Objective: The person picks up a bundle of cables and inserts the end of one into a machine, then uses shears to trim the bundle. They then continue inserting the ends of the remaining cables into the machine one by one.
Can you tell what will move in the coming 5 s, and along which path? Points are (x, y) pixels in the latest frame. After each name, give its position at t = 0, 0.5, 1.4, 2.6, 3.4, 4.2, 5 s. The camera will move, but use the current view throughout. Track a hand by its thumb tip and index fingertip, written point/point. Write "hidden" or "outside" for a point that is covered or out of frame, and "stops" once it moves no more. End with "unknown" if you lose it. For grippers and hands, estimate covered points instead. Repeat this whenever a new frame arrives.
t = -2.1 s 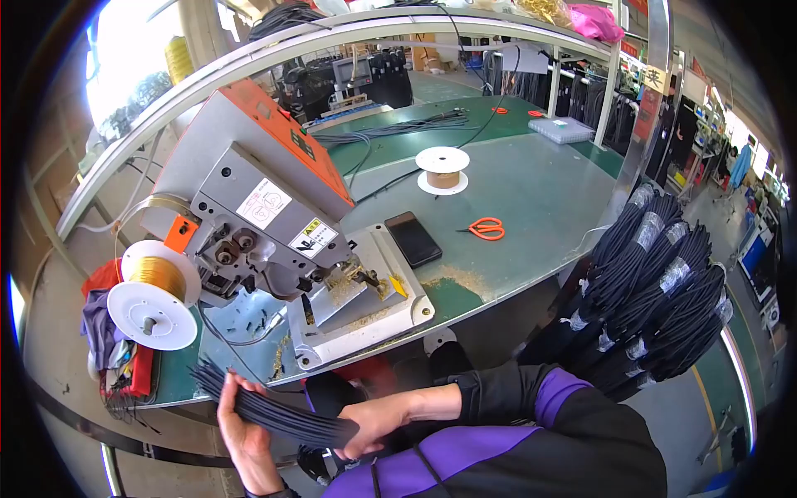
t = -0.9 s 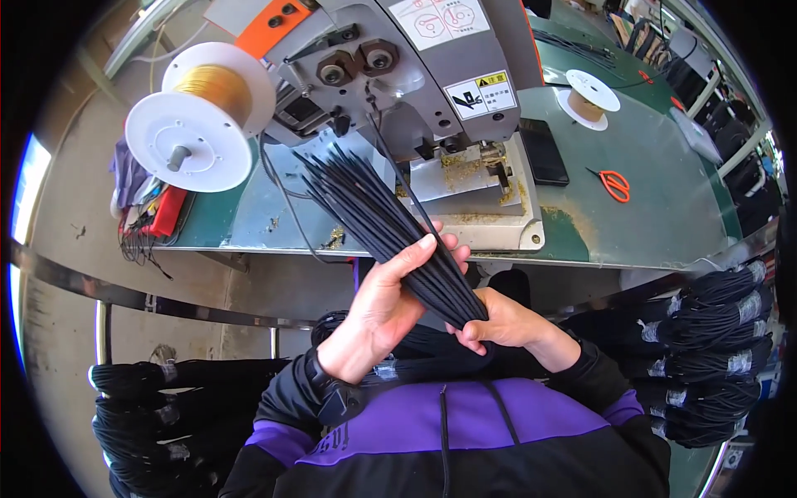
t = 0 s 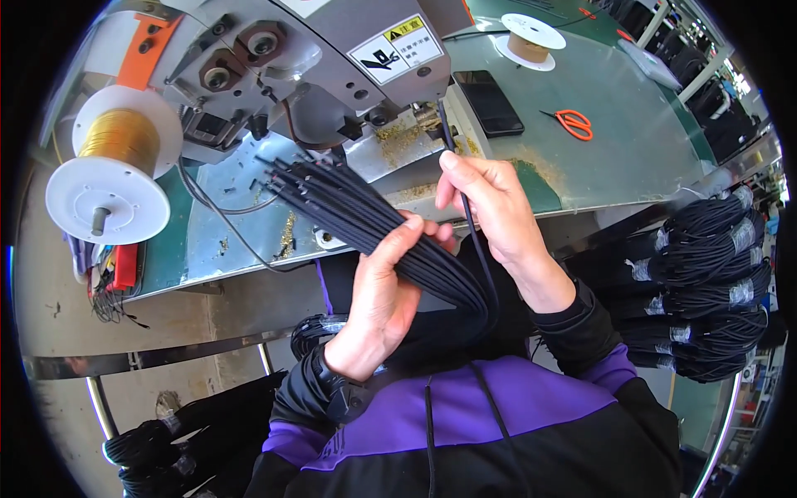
bundle of black cables: (386, 237) (381, 235) (385, 235) (355, 240) (322, 254) (295, 288) (307, 286)
orange-handled shears: (570, 122) (570, 122) (570, 122) (569, 132) (472, 207) (361, 285) (543, 159)
single black cable: (466, 205) (450, 203) (454, 182) hidden hidden hidden hidden
left hand: (417, 222)/(420, 218) (398, 222)/(401, 213) (408, 218)/(406, 212) (368, 225)/(370, 223) (355, 242)/(349, 231) (342, 284)/(336, 271) (346, 284)/(344, 268)
right hand: (449, 155)/(441, 198) (429, 137)/(438, 181) (458, 189)/(443, 228) (575, 139)/(579, 131) (481, 213)/(472, 222) (396, 304)/(416, 255) (540, 170)/(554, 167)

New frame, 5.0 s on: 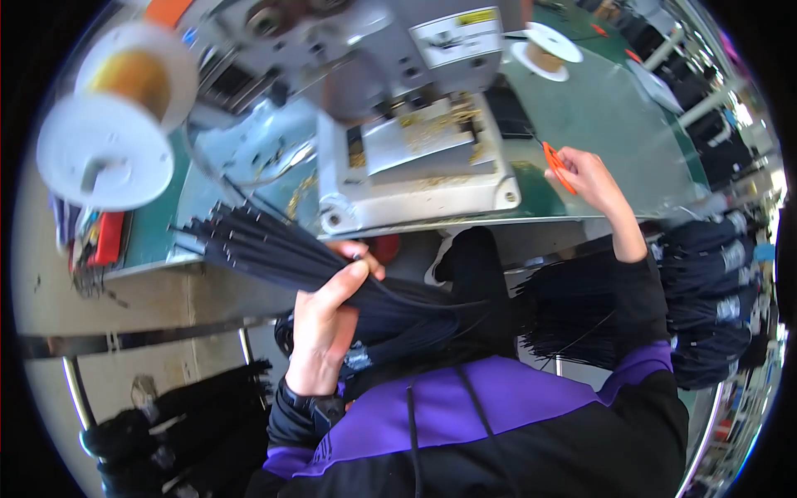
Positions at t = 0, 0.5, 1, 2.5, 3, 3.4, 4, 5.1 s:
bundle of black cables: (318, 268) (371, 221) (344, 234) (381, 211) (388, 212) (376, 209) (372, 209) (384, 218)
orange-handled shears: (557, 166) (587, 132) stops
single black cable: hidden (429, 246) (468, 204) (483, 185) (479, 188) (483, 194) (480, 193) hidden
left hand: (362, 268)/(358, 252) (416, 215)/(404, 203) (356, 217)/(352, 210) (397, 193)/(400, 187) (406, 199)/(409, 191) (399, 199)/(400, 190) (394, 198)/(395, 189) (392, 200)/(390, 192)
right hand: (549, 175)/(562, 174) (459, 270)/(464, 276) (464, 139)/(461, 185) (470, 134)/(461, 173) (468, 121)/(460, 154) (479, 139)/(462, 178) (479, 142)/(460, 183) (507, 93)/(508, 107)

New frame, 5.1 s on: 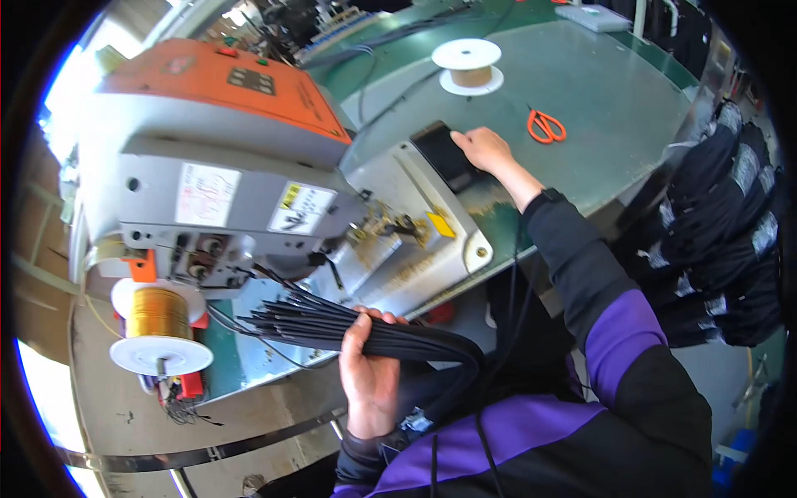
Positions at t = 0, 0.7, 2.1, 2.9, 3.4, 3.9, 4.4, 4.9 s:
bundle of black cables: (361, 334) (366, 331) (375, 321) (369, 330) (366, 327) (361, 329) (388, 315) (365, 334)
small bunch of crimped black cables: hidden hidden hidden (409, 280) (410, 286) (406, 289) (426, 265) (413, 288)
left hand: (360, 319)/(360, 310) (358, 316)/(359, 310) (397, 311)/(397, 302) (389, 314)/(391, 308) (383, 318)/(384, 309) (375, 319)/(375, 309) (432, 313)/(431, 302) (390, 322)/(392, 314)
right hand: (450, 136)/(463, 145) (466, 319)/(454, 297) (455, 335)/(450, 310) (375, 243)/(381, 277) (377, 238)/(385, 273) (370, 233)/(371, 265) (385, 269)/(392, 279) (377, 237)/(379, 264)

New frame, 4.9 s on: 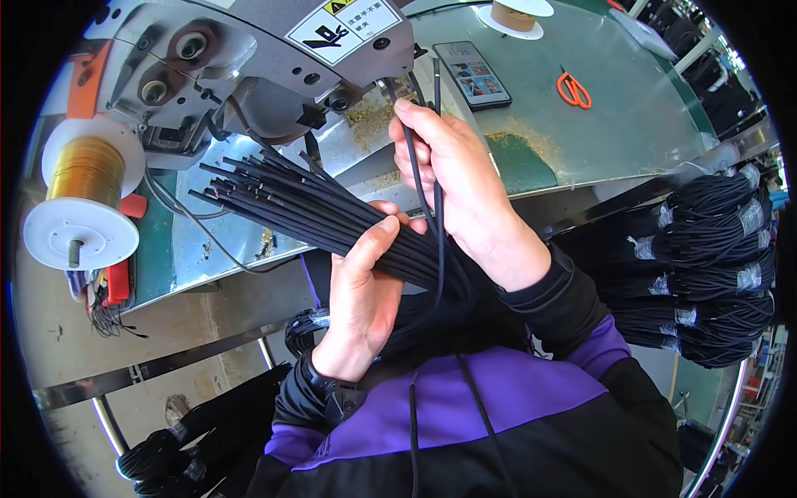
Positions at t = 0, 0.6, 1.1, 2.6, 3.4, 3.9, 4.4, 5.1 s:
bundle of black cables: (349, 227) (361, 227) (368, 220) (339, 229) (344, 215) (359, 212) (366, 215) (373, 224)
small bunch of crimped black cables: (430, 181) (448, 176) (441, 159) (446, 173) (442, 174) (458, 162) (441, 151) (446, 159)
left hand: (388, 216)/(389, 209) (403, 215)/(406, 210) (421, 212)/(418, 203) (349, 204)/(356, 198) (369, 199)/(374, 190) (398, 198)/(396, 190) (411, 213)/(417, 205) (426, 221)/(422, 213)
right hand: (406, 107)/(397, 140) (422, 134)/(412, 181) (401, 150)/(392, 173) (419, 111)/(406, 142) (412, 107)/(397, 137) (414, 130)/(404, 160) (394, 146)/(394, 175) (407, 142)/(397, 172)

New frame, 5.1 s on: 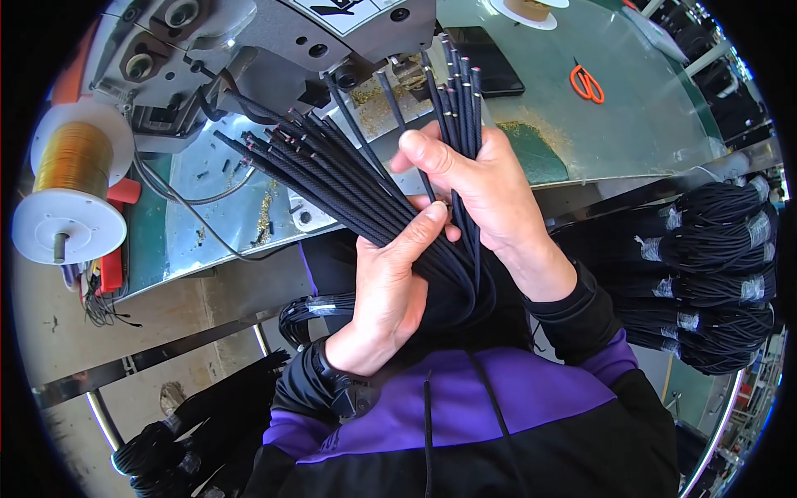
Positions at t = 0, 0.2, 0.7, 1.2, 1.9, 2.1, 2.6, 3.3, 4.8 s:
bundle of black cables: (380, 214) (370, 216) (376, 213) (346, 220) (357, 225) (354, 221) (339, 229) (319, 242) (350, 238)
small bunch of crimped black cables: (463, 147) (474, 163) (462, 146) (469, 186) (481, 199) (480, 199) (491, 185) (443, 175) (578, 210)
left hand: (438, 213)/(434, 204) (428, 213)/(427, 204) (433, 213)/(432, 206) (395, 206)/(391, 194) (408, 209)/(399, 194) (403, 204)/(395, 192) (374, 208)/(375, 205) (341, 218)/(346, 215) (358, 212)/(360, 207)
right hand: (422, 127)/(409, 159) (438, 110)/(420, 142) (413, 125)/(398, 151) (443, 206)/(440, 217) (455, 206)/(456, 232) (450, 208)/(451, 233) (463, 139)/(447, 176) (424, 93)/(408, 126) (579, 162)/(560, 135)

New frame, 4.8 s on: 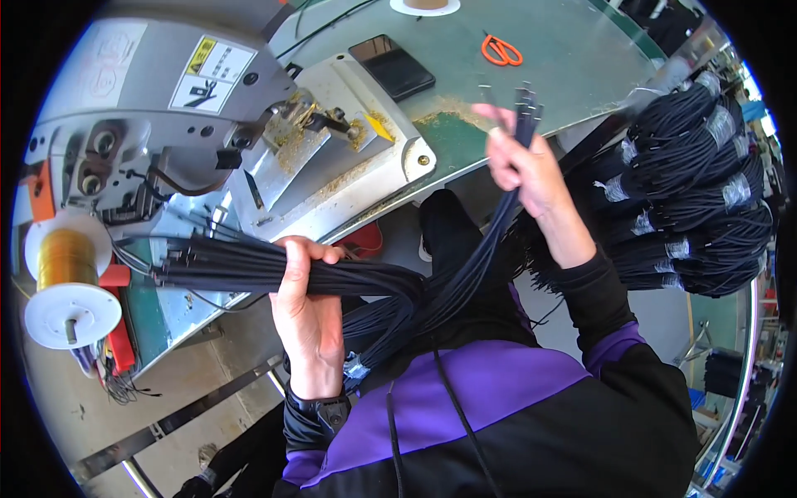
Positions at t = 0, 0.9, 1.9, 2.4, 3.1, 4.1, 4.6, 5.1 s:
bundle of black cables: (293, 271) (285, 275) (291, 254) (308, 238) (298, 250) (291, 255) (303, 249) (287, 250)
left hand: (291, 248)/(296, 243) (320, 280)/(327, 253) (327, 264)/(333, 231) (371, 233)/(374, 223) (349, 234)/(354, 229) (326, 242)/(332, 231) (346, 233)/(349, 229) (316, 240)/(323, 228)
right hand: (498, 134)/(477, 115) (392, 323)/(371, 295) (408, 332)/(410, 318) (326, 173)/(342, 201) (314, 163)/(316, 200) (318, 143)/(324, 185) (313, 165)/(321, 194) (300, 132)/(307, 174)

